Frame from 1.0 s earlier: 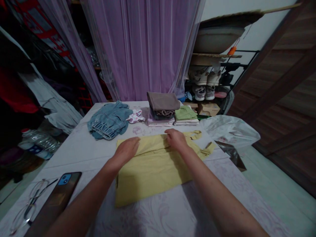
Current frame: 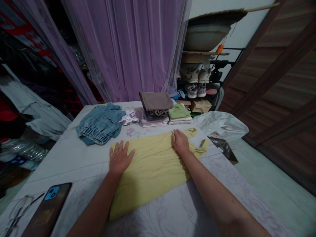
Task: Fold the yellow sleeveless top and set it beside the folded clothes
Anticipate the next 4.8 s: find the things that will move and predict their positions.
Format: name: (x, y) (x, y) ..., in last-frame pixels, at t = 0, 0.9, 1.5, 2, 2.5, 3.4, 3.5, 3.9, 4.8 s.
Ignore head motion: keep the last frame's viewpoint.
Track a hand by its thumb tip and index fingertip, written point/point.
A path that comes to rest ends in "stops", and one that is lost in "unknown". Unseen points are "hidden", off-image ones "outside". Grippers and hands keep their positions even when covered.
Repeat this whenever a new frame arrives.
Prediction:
yellow sleeveless top: (151, 167) (153, 168) (151, 168) (155, 165) (157, 163) (151, 162) (151, 164) stops
left hand: (133, 151)/(127, 142) (133, 150)/(127, 142) (133, 150)/(127, 142) (105, 178)/(119, 169) (113, 176)/(120, 173) unknown
right hand: (173, 135)/(174, 131) (173, 130)/(175, 131) (164, 145)/(164, 138) (196, 178)/(177, 165) (197, 168)/(192, 164) (177, 124)/(176, 121) (175, 128)/(174, 125) (180, 152)/(178, 146) (172, 157)/(171, 147)

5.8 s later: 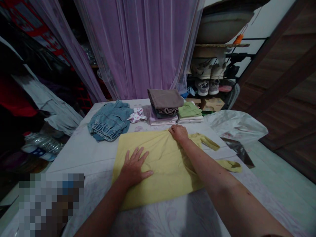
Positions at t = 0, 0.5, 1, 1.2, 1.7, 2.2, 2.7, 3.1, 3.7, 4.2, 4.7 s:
yellow sleeveless top: (161, 165) (163, 162) (160, 163) (161, 163) (160, 163) (157, 162) (158, 164) (160, 165) (159, 163) (157, 157) (159, 158)
left hand: (150, 173)/(147, 154) (140, 146)/(141, 139) (144, 162)/(143, 153) (134, 166)/(132, 156) (119, 164)/(118, 164) (117, 165)/(117, 164) (113, 164)/(113, 165) (118, 159)/(118, 159) (121, 143)/(119, 137) (121, 140)/(118, 135) (124, 152)/(122, 147)
right hand: (170, 130)/(171, 130) (152, 178)/(148, 163) (162, 166)/(158, 157) (171, 156)/(169, 149) (180, 155)/(176, 151) (180, 162)/(176, 156) (203, 163)/(198, 157) (199, 154)/(200, 155) (195, 149)/(197, 147) (194, 139)/(195, 135) (199, 150)/(201, 148)

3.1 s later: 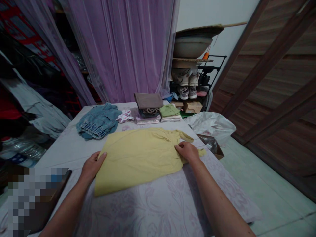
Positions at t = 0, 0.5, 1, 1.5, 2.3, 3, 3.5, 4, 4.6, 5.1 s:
yellow sleeveless top: (143, 157) (143, 155) (141, 150) (143, 151) (145, 145) (144, 146) (140, 127) (144, 136) (143, 148) (142, 150)
left hand: (105, 152)/(105, 153) (109, 139)/(107, 135) (108, 137)/(106, 134) (111, 146)/(110, 143) (107, 141)/(106, 146) (112, 141)/(110, 142) (100, 106)/(92, 102) (101, 157)/(104, 148) (107, 163)/(108, 154) (106, 153)/(107, 147)
right hand: (176, 145)/(178, 147) (173, 141)/(176, 140) (173, 134)/(174, 131) (177, 142)/(179, 142) unknown

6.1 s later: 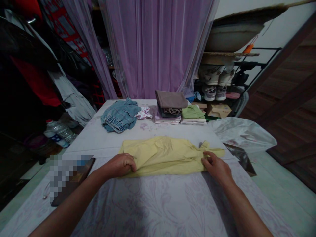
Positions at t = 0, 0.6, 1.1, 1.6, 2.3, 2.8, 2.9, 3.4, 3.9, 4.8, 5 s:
yellow sleeveless top: (163, 156) (160, 155) (161, 157) (161, 157) (162, 158) (160, 156) (160, 156) (155, 156) stops
left hand: (127, 167)/(135, 174) (137, 142)/(135, 138) (137, 143)/(138, 143) (134, 149)/(137, 140) (138, 153)/(139, 153) (138, 146)/(138, 147) (138, 141)/(137, 143) (131, 129)/(131, 129) (132, 131)/(133, 128) (137, 135)/(138, 131) (135, 135)/(136, 131)
right hand: (204, 159)/(203, 154) (202, 149)/(204, 146) (184, 151)/(183, 151) (188, 153)/(183, 152) (193, 162)/(192, 163) (179, 147)/(180, 150) (180, 142)/(179, 145) (176, 140)/(175, 142) (176, 140)/(177, 142) (176, 146)/(178, 145) (179, 146)/(178, 144)

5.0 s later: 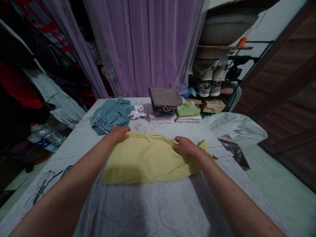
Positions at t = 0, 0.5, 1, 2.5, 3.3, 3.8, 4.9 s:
yellow sleeveless top: (151, 158) (155, 129) (160, 151) (163, 151) (160, 151) (155, 150) (160, 147)
left hand: (128, 137)/(129, 133) (115, 133)/(118, 131) (124, 168)/(118, 168) (155, 149)/(152, 140) (103, 146)/(110, 143) (111, 150)/(120, 148) (137, 149)/(139, 147)
right hand: (175, 147)/(173, 144) (194, 134)/(188, 130) (191, 168)/(183, 165) (178, 145)/(178, 139) (132, 162)/(133, 165) (159, 134)/(157, 136) (170, 124)/(168, 126)

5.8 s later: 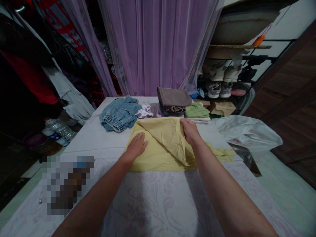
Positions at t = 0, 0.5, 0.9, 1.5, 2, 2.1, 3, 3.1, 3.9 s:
left hand: (147, 142)/(144, 135) (151, 150)/(150, 141) (153, 153)/(155, 147) (153, 155)/(155, 146) (154, 155)/(155, 145) (154, 155)/(155, 145) (156, 160)/(155, 144) stops
right hand: (179, 118)/(178, 121) (175, 119)/(172, 122) (169, 148)/(165, 149) (169, 167)/(167, 167) (169, 168)/(168, 168) (169, 167)/(168, 169) (174, 169)/(174, 171) (174, 168)/(173, 170) (176, 179)/(175, 181)

